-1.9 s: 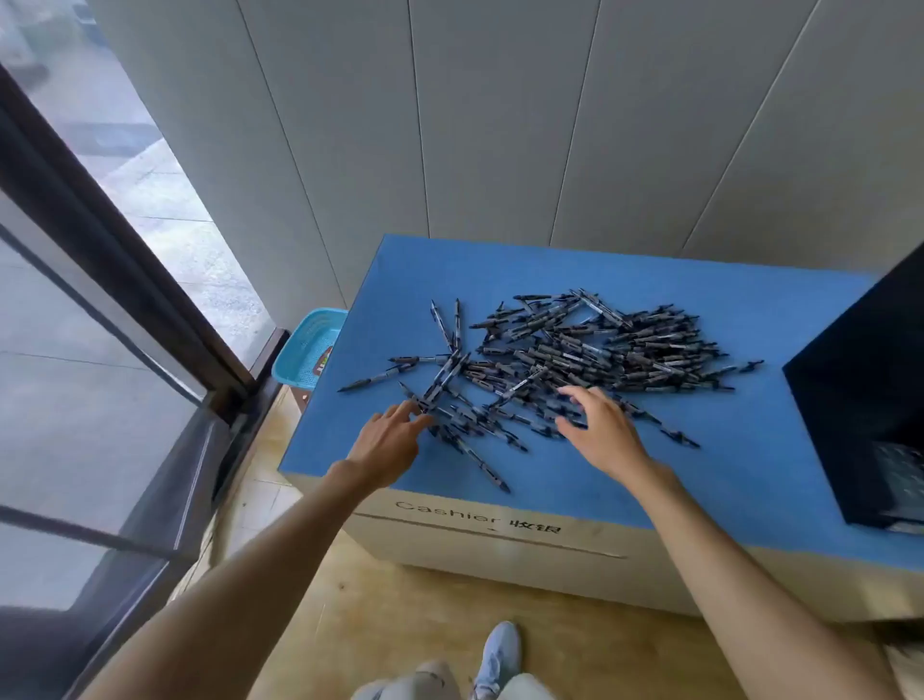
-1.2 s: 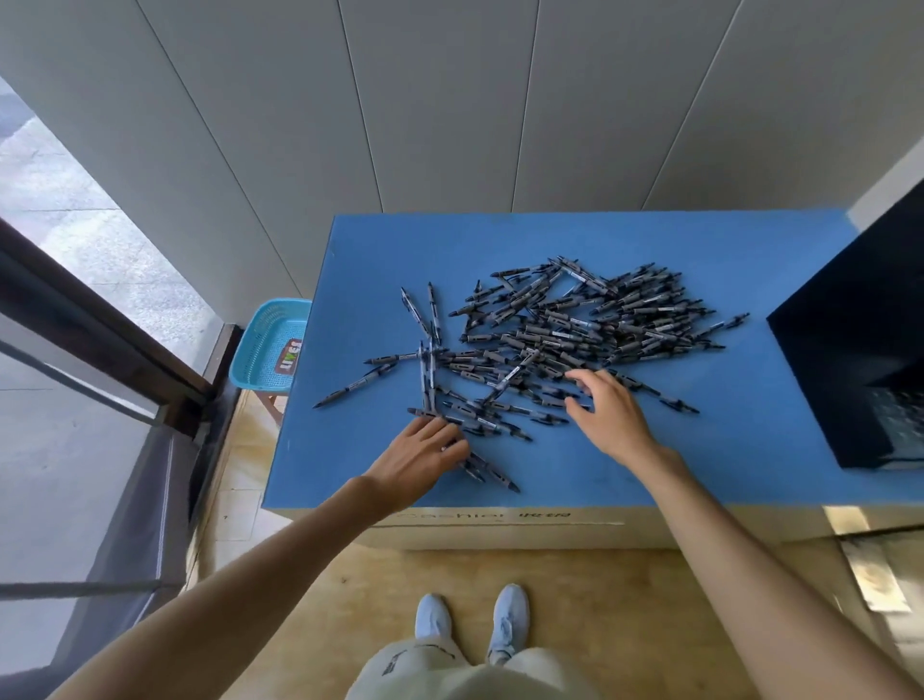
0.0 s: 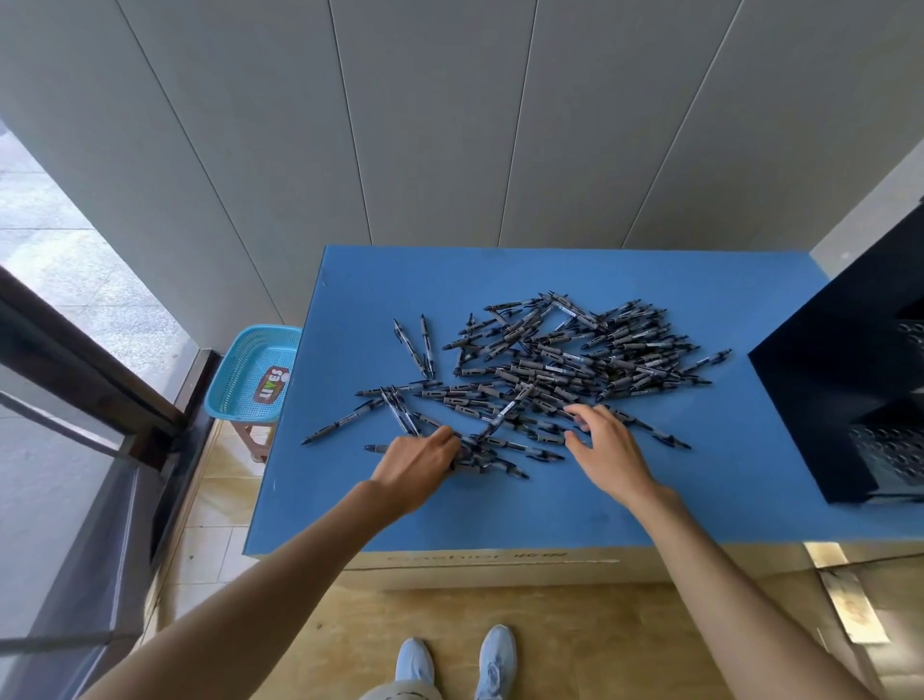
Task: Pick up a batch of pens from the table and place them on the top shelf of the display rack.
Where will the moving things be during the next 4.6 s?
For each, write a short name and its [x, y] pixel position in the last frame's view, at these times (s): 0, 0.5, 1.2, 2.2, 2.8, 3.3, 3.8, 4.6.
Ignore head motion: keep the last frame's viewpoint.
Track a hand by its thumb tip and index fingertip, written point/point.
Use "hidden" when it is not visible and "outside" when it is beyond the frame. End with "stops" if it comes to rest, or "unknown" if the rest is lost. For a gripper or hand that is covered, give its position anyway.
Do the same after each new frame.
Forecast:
bunch of black pens: [430, 450] [399, 422] [400, 430] [382, 378] [561, 393] [827, 507] outside outside
left hand: [448, 456]/[444, 449] [409, 412]/[381, 428] [407, 438]/[397, 440] [402, 384]/[392, 402] [590, 420]/[566, 440] [866, 545]/[862, 556] outside outside
right hand: [568, 431]/[566, 409] [566, 428]/[562, 406] [527, 425]/[524, 405] [538, 434]/[537, 414] [715, 473]/[710, 451] outside outside outside

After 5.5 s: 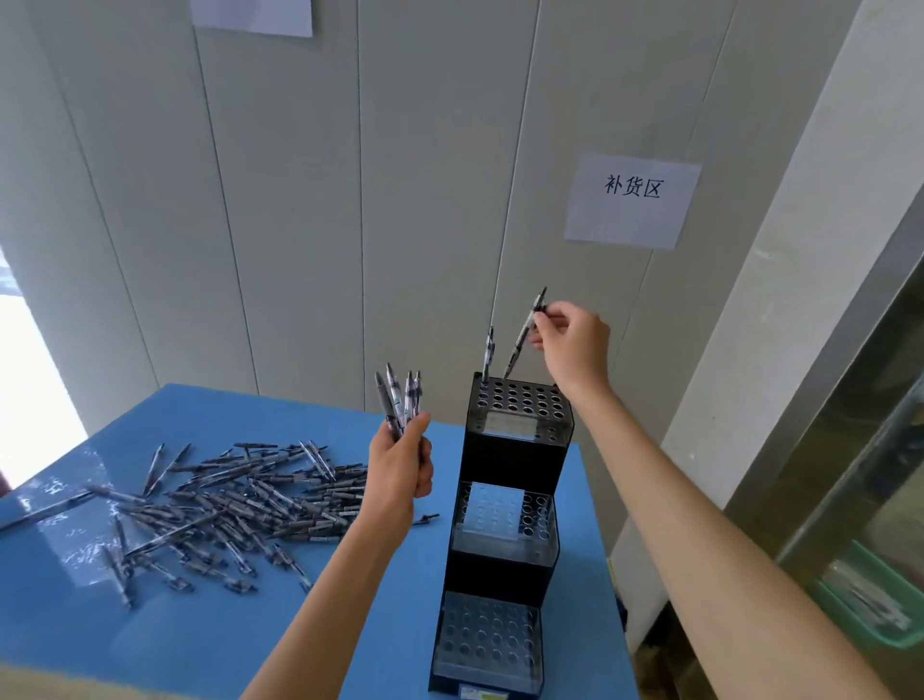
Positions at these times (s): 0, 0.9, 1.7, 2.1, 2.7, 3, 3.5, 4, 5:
bunch of black pens: [400, 407] [417, 397] [467, 387] [422, 390] [420, 384] [432, 388] [482, 388] [455, 389] [445, 381]
black gel pen: [524, 333] [503, 358] stops
black gel pen: hidden [444, 389] [504, 374] [531, 336] [517, 354] stops
black gel pen: hidden hidden hidden hidden [438, 371] [456, 372] [512, 374] [539, 350] [530, 357]
black gel pen: hidden hidden hidden hidden hidden hidden hidden [470, 384] [457, 368]
black gel pen: [387, 407] [397, 392] [448, 385] [412, 389] [402, 384] [412, 384] [462, 381] [444, 382] [435, 382]
left hand: [426, 418]/[415, 431] [434, 407]/[437, 421] [484, 397]/[485, 405] [441, 400]/[441, 409] [436, 394]/[437, 402] [446, 396]/[450, 408] [506, 393]/[501, 399] [471, 401]/[463, 416] [446, 391]/[465, 402]
right hand: [542, 319]/[535, 324] [505, 360]/[509, 365] [512, 367]/[511, 373] [545, 322]/[539, 325] [523, 348]/[518, 349] [526, 361]/[526, 366] [518, 364]/[516, 367] [561, 331]/[558, 331] [540, 349]/[535, 343]

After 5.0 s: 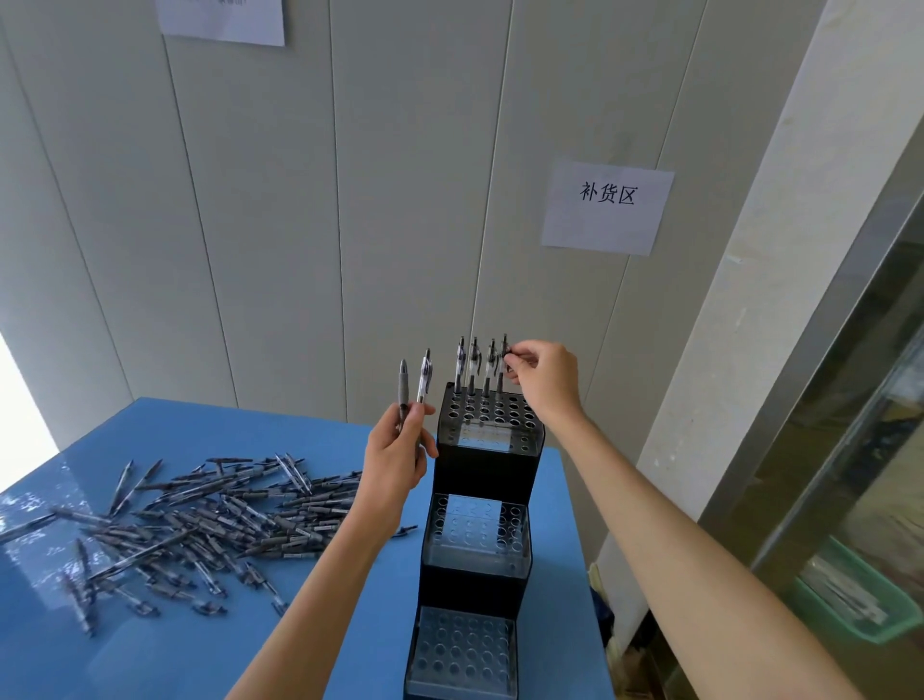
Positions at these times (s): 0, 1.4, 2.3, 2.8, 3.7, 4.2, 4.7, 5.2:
black gel pen: [423, 381] [532, 352] [520, 372] stops
black gel pen: [403, 395] [433, 394] [431, 387] [487, 397] [542, 362] [542, 360] [530, 370] [532, 368]
left hand: [414, 404]/[434, 414] [440, 409]/[450, 422] [435, 405]/[445, 416] [494, 404]/[500, 399] [465, 421]/[461, 392] [453, 433]/[453, 407] [455, 438]/[451, 407] [466, 454]/[459, 418]
right hand: [512, 358]/[507, 353] [550, 335]/[545, 332] [531, 367]/[530, 367] [496, 391]/[493, 423] [551, 348]/[553, 347] [552, 349]/[550, 348] [539, 370]/[539, 372] [529, 366]/[531, 364]

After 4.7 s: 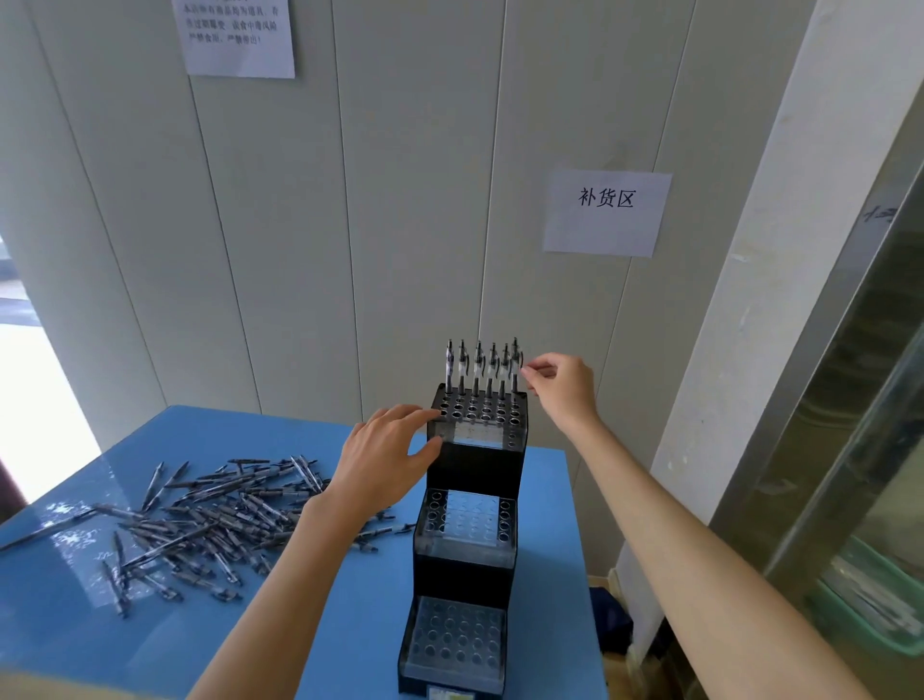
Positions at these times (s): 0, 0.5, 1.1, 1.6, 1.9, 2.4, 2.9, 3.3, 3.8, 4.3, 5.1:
bunch of black pens: hidden hidden hidden hidden [45, 531] [45, 531] [45, 531] [45, 531] [41, 529] [65, 597] [103, 591]
left hand: [438, 433]/[436, 405] [446, 447]/[442, 414] [420, 466]/[410, 435] [294, 571]/[284, 522] [135, 673]/[143, 615] outside outside outside/[3, 538] [32, 541]/[35, 537] [60, 598]/[62, 594] [85, 610]/[101, 592]
right hand: [523, 370]/[525, 371] [514, 366]/[517, 365] [512, 408]/[511, 410] [360, 538]/[371, 505] [249, 622]/[275, 580] [102, 675]/[138, 632] [76, 586]/[104, 562] [109, 566]/[132, 549] [150, 557]/[173, 550] [163, 560]/[175, 566] [181, 579]/[189, 589]

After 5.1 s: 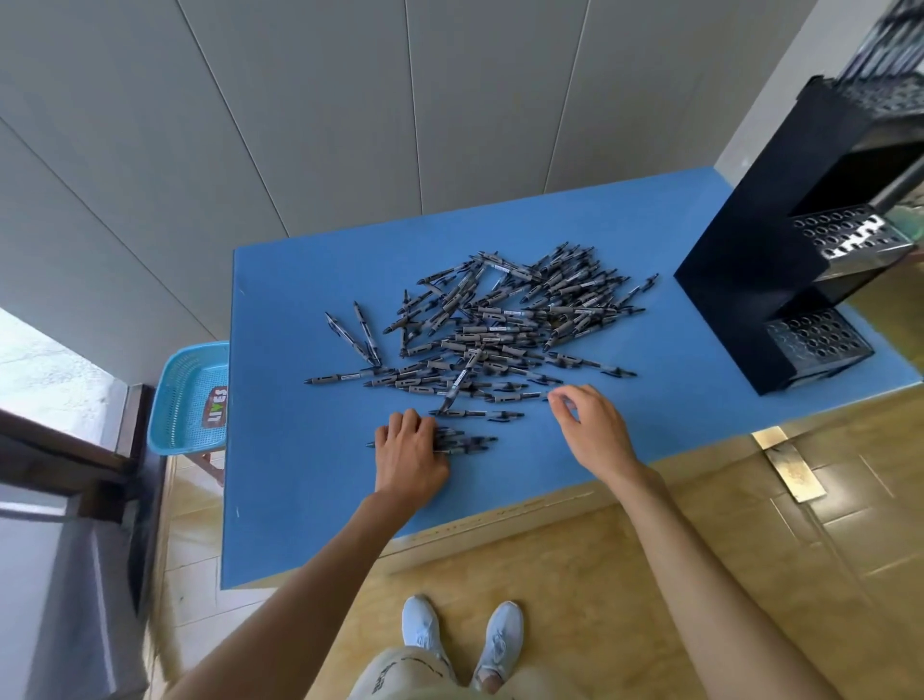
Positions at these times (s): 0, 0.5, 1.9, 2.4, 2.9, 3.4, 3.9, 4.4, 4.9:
bunch of black pens: [437, 442] [474, 444] [531, 420] [475, 428] [313, 368] [304, 365] [289, 361] [294, 359] [346, 327]
left hand: [432, 462]/[428, 444] [472, 457]/[479, 409] [528, 420]/[522, 403] [485, 426]/[471, 432] [325, 377]/[313, 397] [313, 364]/[310, 384] [315, 356]/[301, 380] [321, 351]/[306, 380] [372, 324]/[369, 348]
right hand: [555, 396]/[550, 402] [569, 394]/[563, 397] [623, 395]/[616, 402] [566, 378]/[560, 384] [432, 345]/[429, 351] [440, 360]/[435, 365] [442, 365]/[438, 369] [450, 361]/[446, 367] [495, 339]/[488, 343]

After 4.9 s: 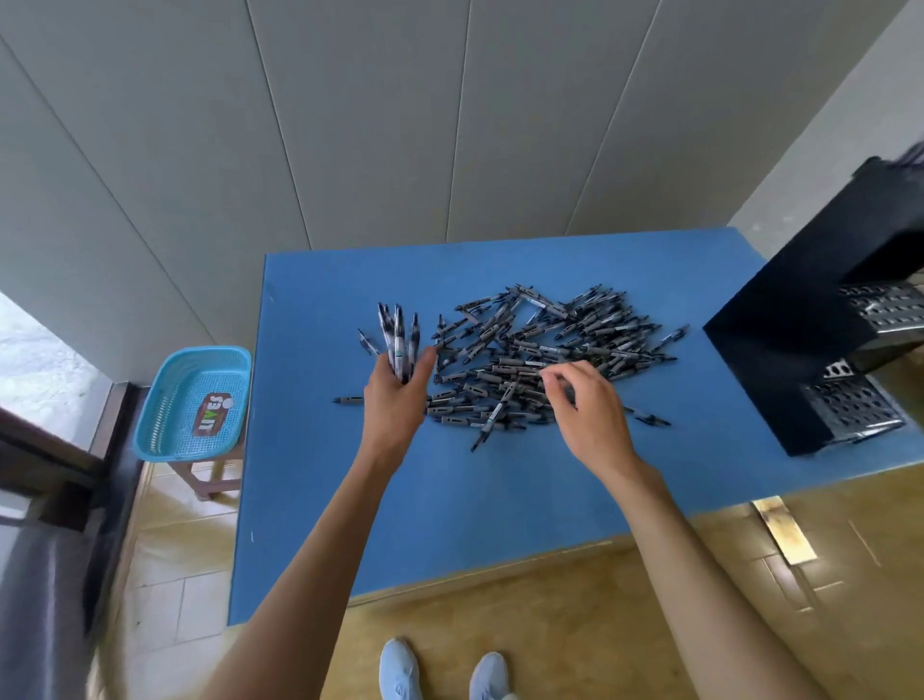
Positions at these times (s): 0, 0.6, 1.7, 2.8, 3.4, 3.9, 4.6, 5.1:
bunch of black pens: [400, 346] [716, 389] outside outside outside outside outside outside
left hand: [428, 347]/[419, 371] [728, 420]/[716, 431] outside outside outside outside outside outside
right hand: [550, 375]/[540, 378] outside/[900, 459] outside outside outside outside outside outside

